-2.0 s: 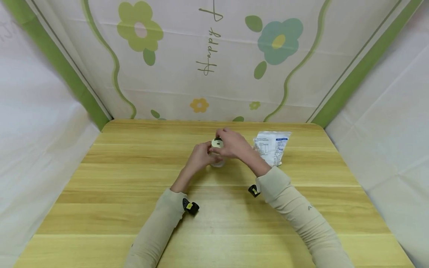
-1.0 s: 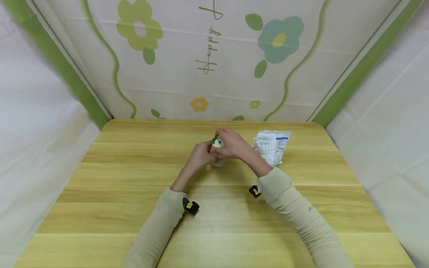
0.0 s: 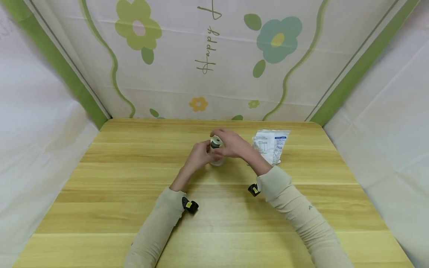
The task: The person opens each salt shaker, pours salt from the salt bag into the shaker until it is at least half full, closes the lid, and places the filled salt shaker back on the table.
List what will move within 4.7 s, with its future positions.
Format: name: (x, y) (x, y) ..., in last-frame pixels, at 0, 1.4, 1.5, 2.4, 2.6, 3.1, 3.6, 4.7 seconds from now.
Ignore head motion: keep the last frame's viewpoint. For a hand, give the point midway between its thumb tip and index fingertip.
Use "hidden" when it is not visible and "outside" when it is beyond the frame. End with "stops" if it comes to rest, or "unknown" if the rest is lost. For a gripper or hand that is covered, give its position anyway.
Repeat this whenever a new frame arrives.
pale green salt shaker lid: (216, 143) (217, 143) (217, 142) (227, 147) (229, 150) (237, 161) (245, 175) (251, 185)
right hand: (211, 145) (216, 144) (217, 144) (225, 149) (227, 152) (234, 164) (242, 178) (249, 179)

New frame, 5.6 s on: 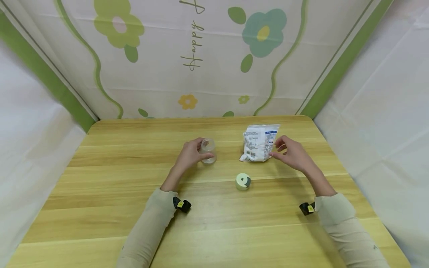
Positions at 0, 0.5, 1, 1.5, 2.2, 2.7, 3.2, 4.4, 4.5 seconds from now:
white and blue salt bag: (259, 143) (259, 143) (259, 143) (260, 144) (260, 146) (260, 147) (253, 151) (233, 143) (232, 142)
right hand: (274, 151) (272, 145) (263, 146) (261, 147) (260, 149) (260, 149) (254, 152) (240, 147) (239, 146)

